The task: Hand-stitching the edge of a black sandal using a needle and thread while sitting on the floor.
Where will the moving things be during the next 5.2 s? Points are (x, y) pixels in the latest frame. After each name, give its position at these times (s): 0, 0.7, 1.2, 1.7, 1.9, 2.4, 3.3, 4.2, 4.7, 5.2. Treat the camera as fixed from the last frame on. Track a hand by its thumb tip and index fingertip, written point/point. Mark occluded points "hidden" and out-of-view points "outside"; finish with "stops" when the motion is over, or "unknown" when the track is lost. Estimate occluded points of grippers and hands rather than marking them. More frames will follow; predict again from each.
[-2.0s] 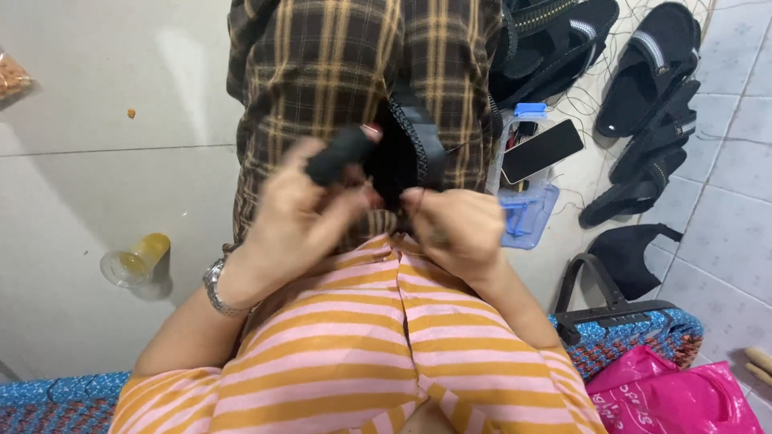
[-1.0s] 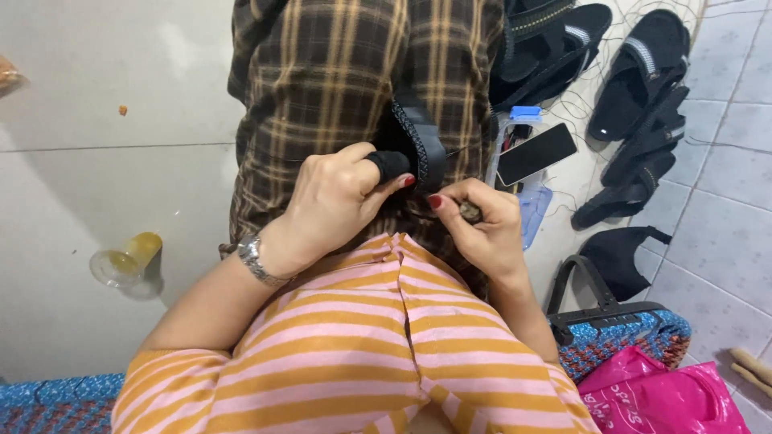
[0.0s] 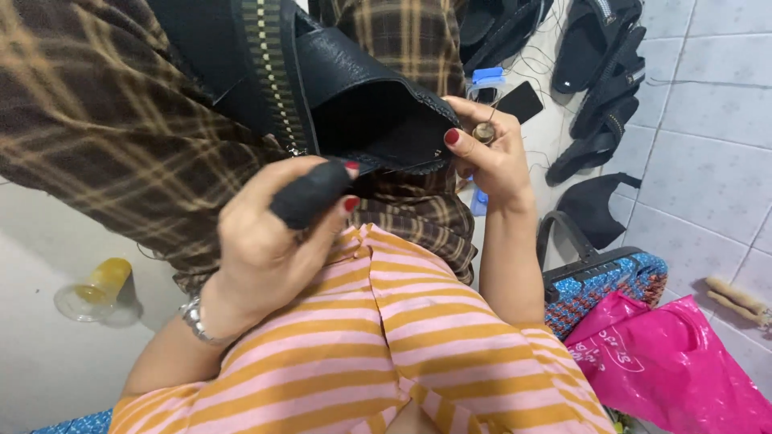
black sandal with zipper-trim strap: (320, 87) (334, 123) (334, 123) (360, 117) (362, 121) (355, 113) (337, 140) stops
wooden-handled stitching awl: (484, 131) (386, 285) (425, 193) (431, 186) hidden hidden (438, 209) (440, 223) (446, 219) (701, 210)
thin black thread: hidden hidden (325, 187) hidden hidden hidden (386, 198) (397, 220) (373, 212) (215, 171)
left hand: (340, 202)/(336, 168) (316, 222)/(323, 153) (236, 168)/(119, 85) (367, 151)/(356, 121) (366, 158)/(353, 126) (365, 151)/(345, 124) (362, 218)/(372, 201) (371, 207)/(364, 181) (347, 221)/(344, 209) outside
right hand: (452, 139)/(447, 103) (382, 269)/(379, 265) (418, 208)/(383, 176) (427, 205)/(393, 159) (431, 206)/(395, 168) (412, 195)/(383, 165) (440, 222)/(406, 199) (403, 236)/(410, 232) (420, 223)/(405, 215) (749, 203)/(741, 202)

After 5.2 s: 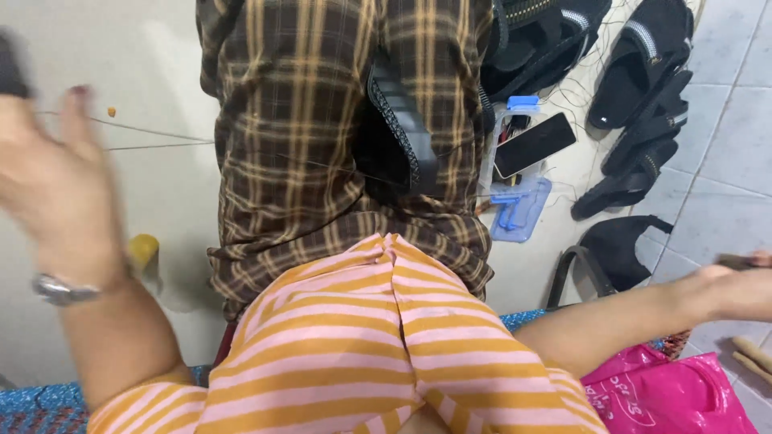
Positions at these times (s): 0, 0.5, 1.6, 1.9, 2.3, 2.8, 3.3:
black sandal with zipper-trim strap: (397, 130) (397, 130) (397, 130) (407, 137) (414, 137) (408, 131) (397, 136)
wooden-handled stitching awl: (736, 262) (448, 247) (473, 208) (478, 215) (473, 205) (462, 196) (442, 206)
thin black thread: (271, 154) (426, 211) (303, 154) (398, 192) (405, 198) (413, 205) (422, 212)
left hand: (79, 79)/(32, 66) (392, 200)/(393, 189) (150, 104)/(88, 87) (408, 202)/(403, 128) (427, 181)/(410, 136) (418, 171)/(404, 125) (384, 250)/(396, 219)
right hand: outside (430, 214)/(427, 222) (463, 221)/(433, 186) (469, 230)/(437, 186) (473, 222)/(445, 174) (454, 214)/(433, 171) (449, 216)/(449, 195)

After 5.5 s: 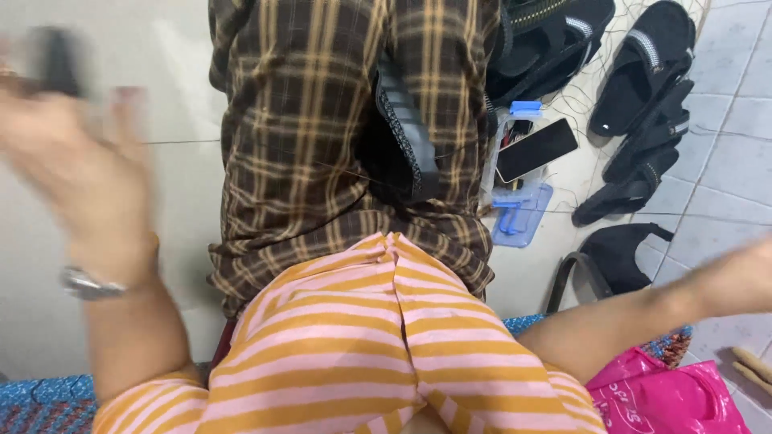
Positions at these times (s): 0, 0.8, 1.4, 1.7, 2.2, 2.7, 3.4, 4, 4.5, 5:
black sandal with zipper-trim strap: (399, 133) (399, 133) (400, 82) (404, 89) (392, 78) (393, 84) (438, 72) (406, 66) (403, 90) (403, 90)
wooden-handled stitching awl: hidden (469, 202) (467, 163) (485, 161) (513, 157) (469, 135) (529, 122) (502, 136) (500, 235) (527, 200)
thin black thread: (338, 169) (375, 184) (399, 193) hidden hidden hidden hidden hidden (438, 209) (450, 189)
left hand: (151, 99)/(118, 101) (398, 159)/(380, 167) (359, 226)/(334, 232) (375, 219)/(380, 195) (374, 183)/(353, 143) (415, 193)/(413, 159) (445, 201)/(455, 169) (428, 192)/(428, 141) (413, 207)/(408, 148) (386, 205)/(395, 135)
right hand: (731, 211)/(766, 190) (431, 193)/(433, 206) (435, 152)/(448, 93) (489, 156)/(493, 100) (470, 145)/(476, 93) (426, 137)/(450, 88) (500, 150)/(486, 104) (463, 144)/(460, 102) (455, 228)/(455, 215) (526, 187)/(526, 183)

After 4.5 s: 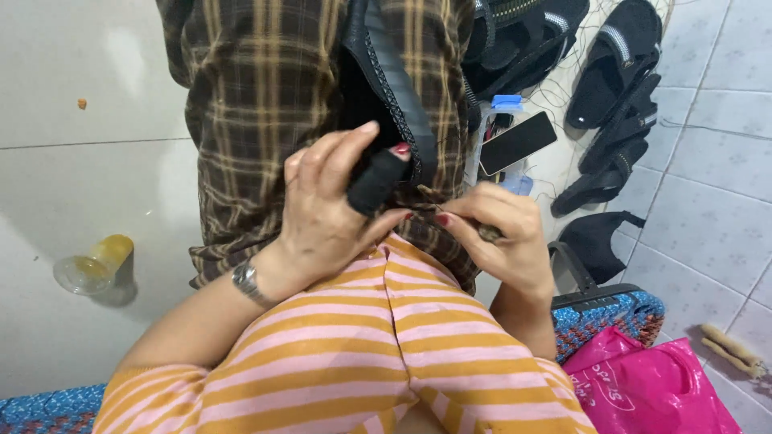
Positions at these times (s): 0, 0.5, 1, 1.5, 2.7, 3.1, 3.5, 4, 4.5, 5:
wooden-handled stitching awl: (486, 230) (510, 195) (520, 194) (514, 197) (505, 203) (537, 188) (489, 211) (439, 209) (429, 245) (466, 205)
thin black thread: (425, 207) (437, 187) (449, 166) (446, 175) (449, 180) (279, 176) (403, 184) (393, 202) (392, 225) hidden
left hand: (401, 207)/(394, 148) (374, 205)/(381, 135) (413, 197)/(407, 179) (392, 175)/(392, 146) (393, 217)/(405, 201) (2, 142)/outside (392, 176)/(387, 161) (382, 225)/(380, 175) (375, 243)/(381, 240) (397, 203)/(386, 109)
right hand: (443, 226)/(442, 212) (509, 183)/(509, 179) (480, 168)/(485, 158) (475, 173)/(474, 166) (470, 182)/(466, 175) (515, 176)/(525, 148) (475, 202)/(473, 168) (399, 207)/(401, 207) (401, 230)/(397, 223) (448, 210)/(432, 181)

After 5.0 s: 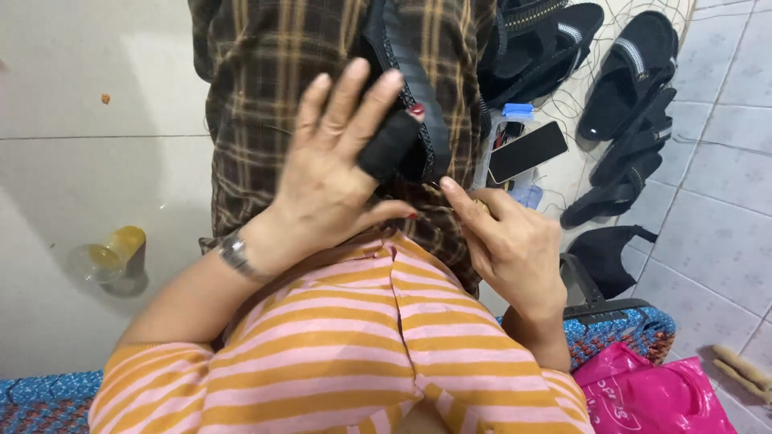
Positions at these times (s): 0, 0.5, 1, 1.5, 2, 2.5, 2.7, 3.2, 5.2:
wooden-handled stitching awl: (480, 205) (479, 194) (475, 188) (471, 188) (456, 177) (438, 185) (436, 189) (502, 229) (707, 246)
thin black thread: hidden hidden hidden hidden hidden (412, 192) (421, 197) (450, 196) (307, 151)
left hand: (410, 200)/(404, 105) (425, 177)/(434, 113) (435, 161)/(438, 134) (434, 162)/(435, 143) (421, 175)/(424, 110) (382, 210)/(379, 193) (390, 207)/(404, 190) (407, 197)/(417, 174) (64, 49)/(46, 64)
right hand: (461, 210)/(447, 179) (472, 215)/(451, 178) (479, 206)/(458, 171) (474, 205)/(458, 176) (456, 200)/(448, 174) (446, 195)/(443, 175) (444, 192)/(438, 176) (502, 241)/(485, 205) (758, 245)/(748, 245)

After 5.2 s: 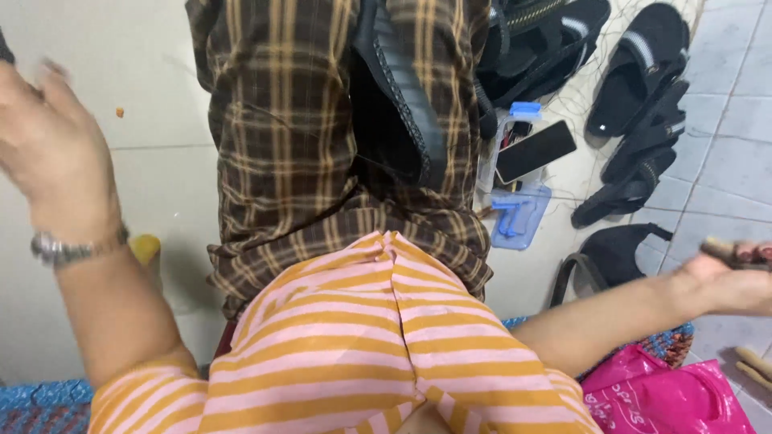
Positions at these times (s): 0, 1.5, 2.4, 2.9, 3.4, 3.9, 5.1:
black sandal with zipper-trim strap: (397, 99) (397, 99) (397, 99) (410, 113) (410, 109) (393, 102) (396, 104)
wooden-handled stitching awl: (726, 253) (465, 209) (482, 205) (490, 218) (479, 197) (429, 174) (431, 195)
thin black thread: (314, 163) (409, 184) (349, 182) (381, 121) (381, 121) hidden (404, 181)
left hand: (89, 71)/(73, 85) (408, 165)/(369, 176) (210, 86)/(150, 61) (428, 197)/(411, 131) (428, 182)/(421, 126) (407, 180)/(401, 110) (395, 198)/(399, 182)
right hand: outside/(770, 252) (428, 186)/(428, 198) (469, 216)/(442, 185) (486, 230)/(453, 180) (472, 212)/(446, 177) (440, 187)/(428, 170) (440, 206)/(431, 189)

